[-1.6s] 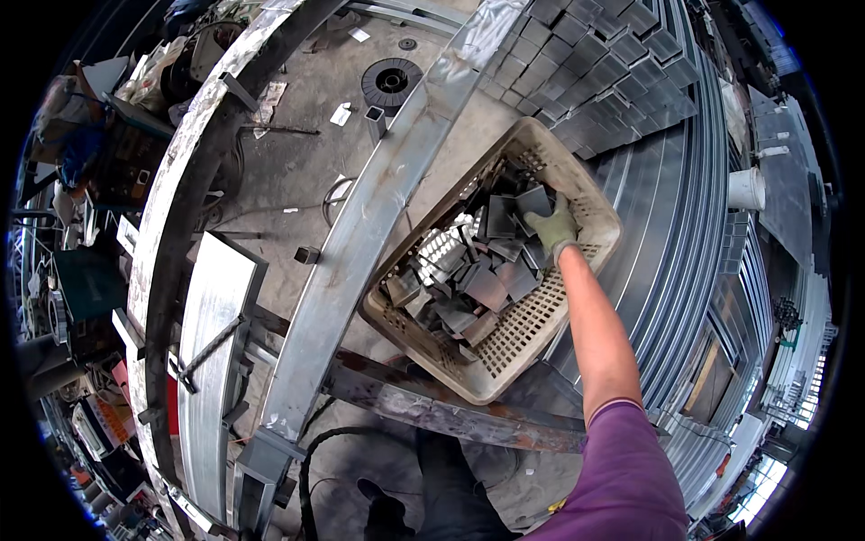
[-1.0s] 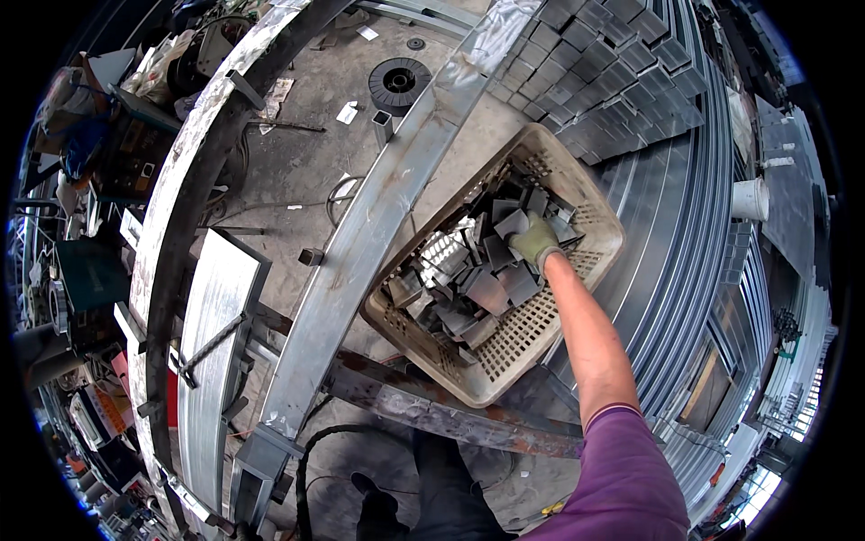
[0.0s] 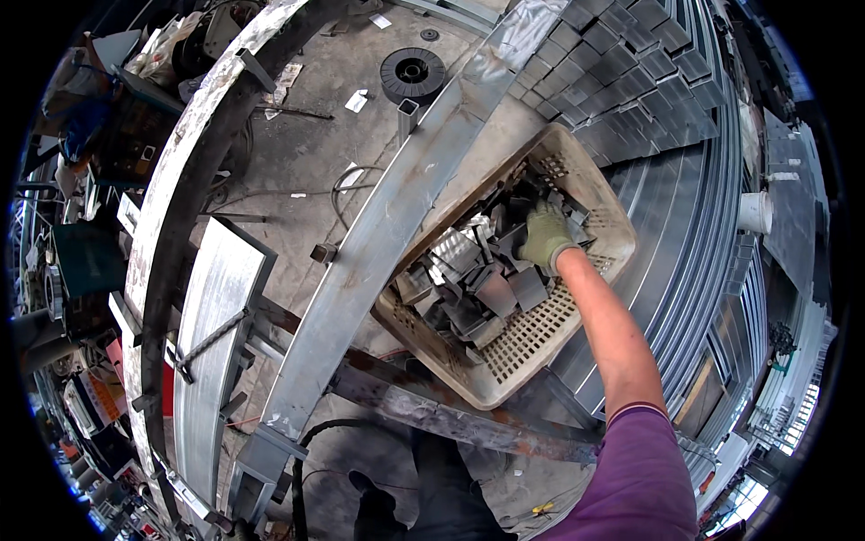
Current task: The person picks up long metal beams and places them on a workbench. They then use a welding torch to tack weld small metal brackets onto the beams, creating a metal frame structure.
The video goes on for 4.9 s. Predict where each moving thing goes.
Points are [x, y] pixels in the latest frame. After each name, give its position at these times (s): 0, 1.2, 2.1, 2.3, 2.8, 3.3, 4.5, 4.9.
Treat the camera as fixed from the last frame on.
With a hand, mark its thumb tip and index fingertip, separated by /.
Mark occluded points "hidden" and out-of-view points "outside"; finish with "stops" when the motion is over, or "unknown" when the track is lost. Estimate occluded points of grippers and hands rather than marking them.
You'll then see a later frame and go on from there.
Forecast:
handheld laser welding torch: [193, 500] [209, 498] [216, 520] outside outside outside outside outside
square metal bracket plate: hidden hidden hidden outside outside outside [203, 539] outside
left hand: [241, 522]/[240, 523] [254, 525]/[247, 521] [259, 540]/[248, 532] outside outside outside outside outside
right hand: [522, 247]/[532, 220] [501, 250]/[510, 236] [370, 521]/[371, 493] outside/[339, 532] outside outside [199, 540]/[202, 537] outside/[205, 539]

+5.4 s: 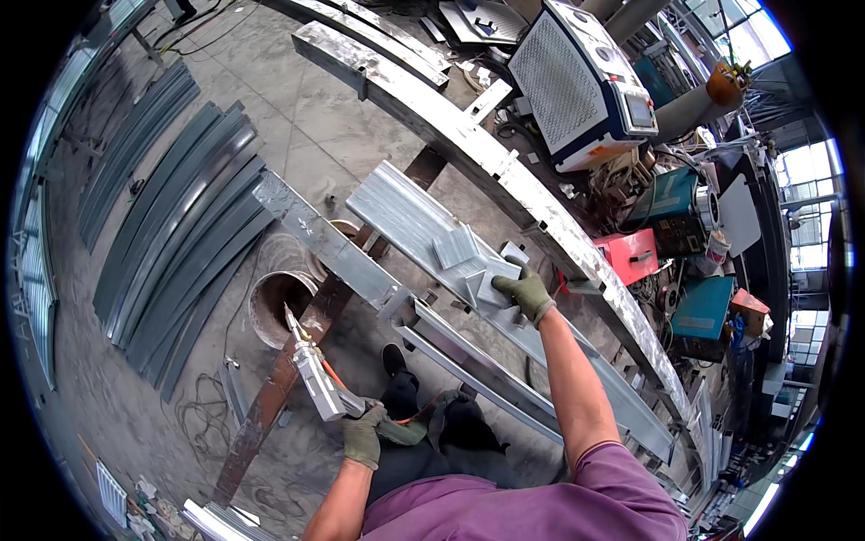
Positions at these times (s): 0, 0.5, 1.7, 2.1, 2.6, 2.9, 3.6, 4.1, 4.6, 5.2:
handheld laser welding torch: [318, 380] [320, 376] [327, 366] [325, 371] [332, 377] [318, 360] [356, 312] [354, 272] [367, 285] [358, 275]
square metal bracket plate: [499, 283] [507, 282] [498, 307] [489, 285] [435, 246] [457, 261] [406, 305] [401, 306] [411, 312] [435, 315]
square metal bracket plate: [487, 287] [499, 287] [460, 247] stops
square metal bracket plate: hidden hidden [496, 311] [491, 289] [444, 247] [470, 259] [503, 276] stops
left hand: [383, 407]/[376, 406] [384, 406]/[377, 405] [387, 401]/[378, 398] [383, 401]/[376, 399] [388, 405]/[380, 402] [384, 393]/[382, 395] [410, 355]/[403, 345] [396, 324]/[397, 309] [402, 337]/[399, 329] [405, 326]/[396, 313]
right hand: [496, 282]/[506, 261] [505, 278]/[522, 260] [503, 293]/[503, 288] [493, 269]/[492, 259] [443, 229]/[447, 224] [475, 247]/[471, 240] [412, 303]/[418, 274] [420, 301]/[414, 289] [427, 312]/[417, 294] [447, 339]/[442, 323]

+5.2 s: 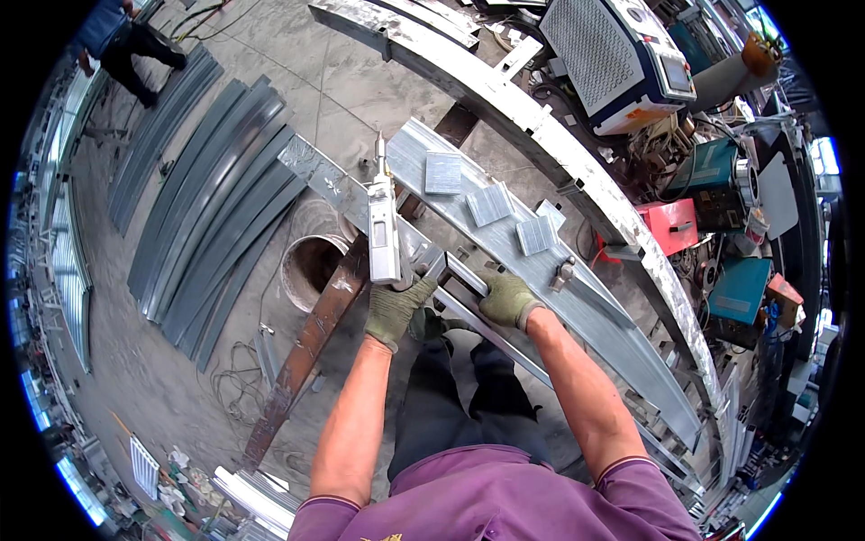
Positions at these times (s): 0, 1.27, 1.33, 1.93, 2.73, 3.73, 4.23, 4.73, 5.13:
handheld laser welding torch: [384, 234] [415, 217] [412, 217] [401, 264] [566, 339] [539, 319] [543, 317] stops
square metal bracket plate: [465, 275] [447, 269] [444, 268] [441, 269] [437, 264] [431, 270] [433, 269] [433, 270] [440, 268]
left hand: [433, 286]/[424, 272] [434, 279]/[424, 273] [438, 280]/[427, 273] [456, 320]/[437, 315] [452, 281]/[421, 253] [448, 286]/[422, 256] [449, 287]/[424, 258] [446, 284]/[429, 262] [428, 273]/[429, 265]
right hand: [478, 301]/[473, 284] [584, 295]/[594, 280] [585, 295]/[593, 282] [518, 342]/[528, 302] [537, 360]/[544, 343] [510, 339]/[516, 324] [514, 337]/[518, 323] stops

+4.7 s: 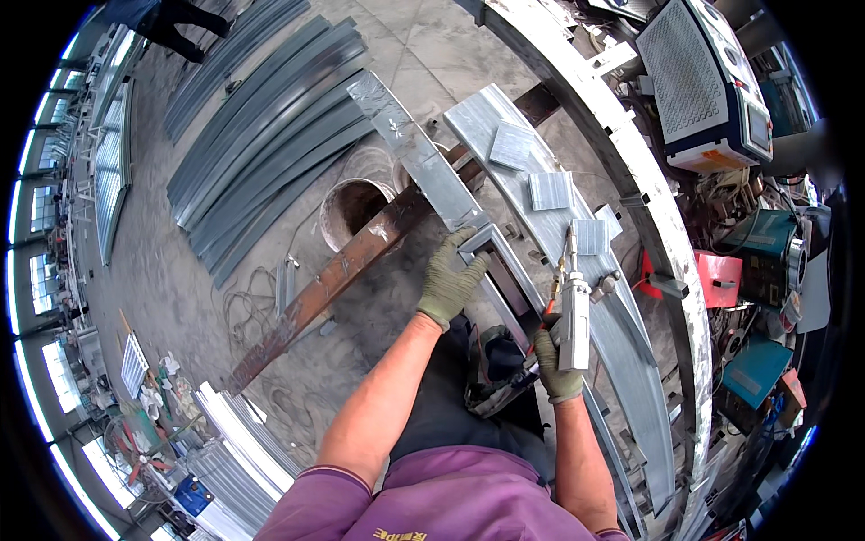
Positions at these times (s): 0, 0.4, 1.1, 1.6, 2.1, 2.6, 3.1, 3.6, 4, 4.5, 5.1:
handheld laser welding torch: [574, 322] [575, 324] [574, 321] [574, 322] [573, 321] [570, 321] [570, 324] [569, 327] [541, 318] [556, 319] [661, 307]
left hand: [485, 258]/[474, 231] [470, 243]/[473, 235] [460, 238]/[469, 229] [483, 253]/[476, 226] [482, 257]/[477, 225] [500, 271]/[474, 226] [507, 283]/[471, 222] [487, 273]/[458, 225] [490, 270]/[465, 226] [493, 270]/[469, 224] [476, 273]/[456, 228]
right hand: [539, 336]/[547, 322] [542, 334]/[549, 326] [539, 331]/[548, 323] [539, 333]/[547, 321] [536, 334]/[545, 318] [534, 332]/[544, 318] [528, 338]/[541, 321] [532, 341]/[540, 327] [511, 335]/[522, 315] [519, 335]/[530, 324] [635, 314]/[632, 310]

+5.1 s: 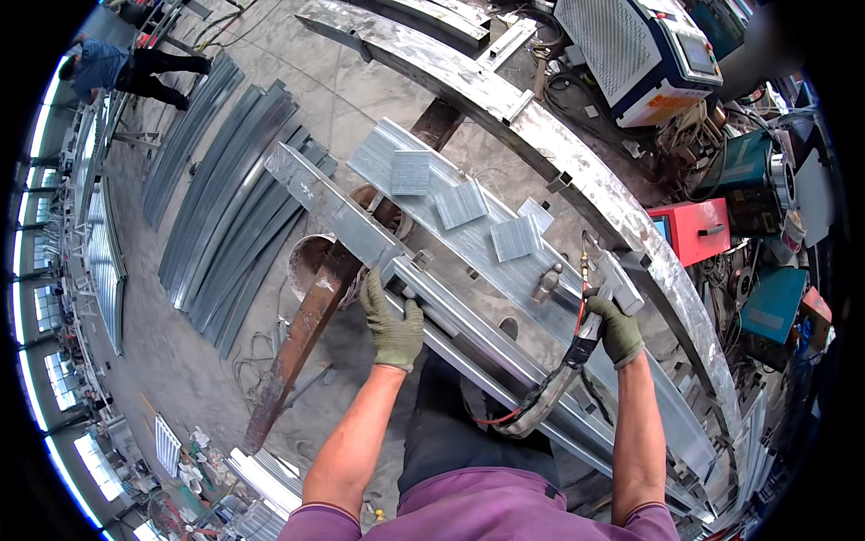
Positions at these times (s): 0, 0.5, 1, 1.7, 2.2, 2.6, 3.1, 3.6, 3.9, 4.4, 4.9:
square metal bracket plate: [391, 272] [395, 271] [408, 269] [407, 269] [407, 270] [404, 272] [401, 278] [405, 276] [409, 273] [415, 277] [412, 280]
left hand: [408, 303]/[374, 268] [417, 297]/[380, 267] [430, 298]/[382, 271] [425, 299]/[390, 266] [427, 300]/[398, 262] [427, 298]/[399, 262] [429, 296]/[372, 271] [424, 299]/[389, 273] [423, 300]/[394, 267] stops
right hand: [592, 301]/[590, 296] [604, 328]/[622, 317] [447, 298]/[441, 260] [448, 299]/[436, 267] [443, 300]/[428, 268] [426, 292]/[407, 246] [431, 292]/[406, 257] [431, 292]/[415, 251] [434, 293]/[417, 256] [437, 298]/[428, 260] [436, 301]/[426, 263]

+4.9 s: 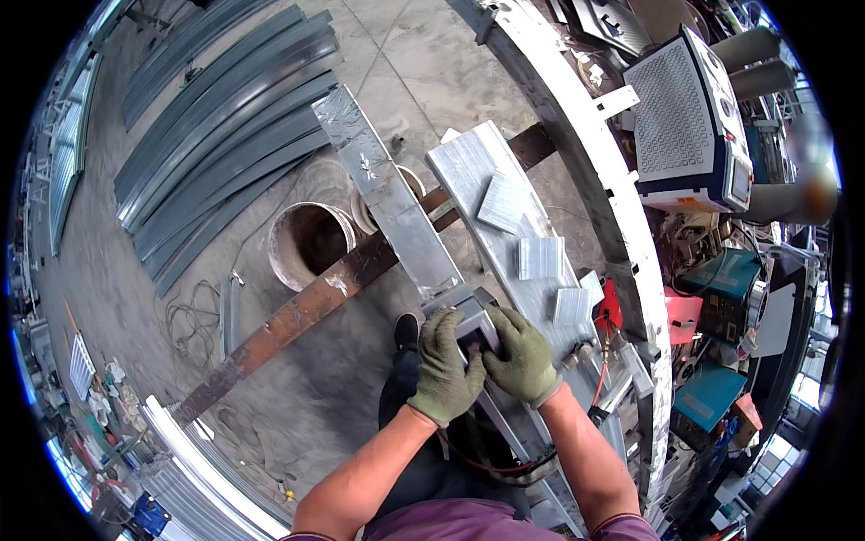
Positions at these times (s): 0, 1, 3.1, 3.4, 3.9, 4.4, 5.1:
handheld laser welding torch: [630, 373] [624, 353] [564, 370] [525, 419] [502, 416] stops
square metal bracket plate: [470, 323] [449, 298] [472, 299] stops
left hand: [473, 354]/[455, 312] [460, 329]/[439, 285] [473, 311]/[457, 289] stops
right hand: [490, 352]/[491, 309] [610, 361]/[613, 351] [533, 391]/[547, 383] [487, 440]/[498, 429] [467, 440]/[475, 426] [462, 440]/[472, 425] [459, 438]/[470, 423]

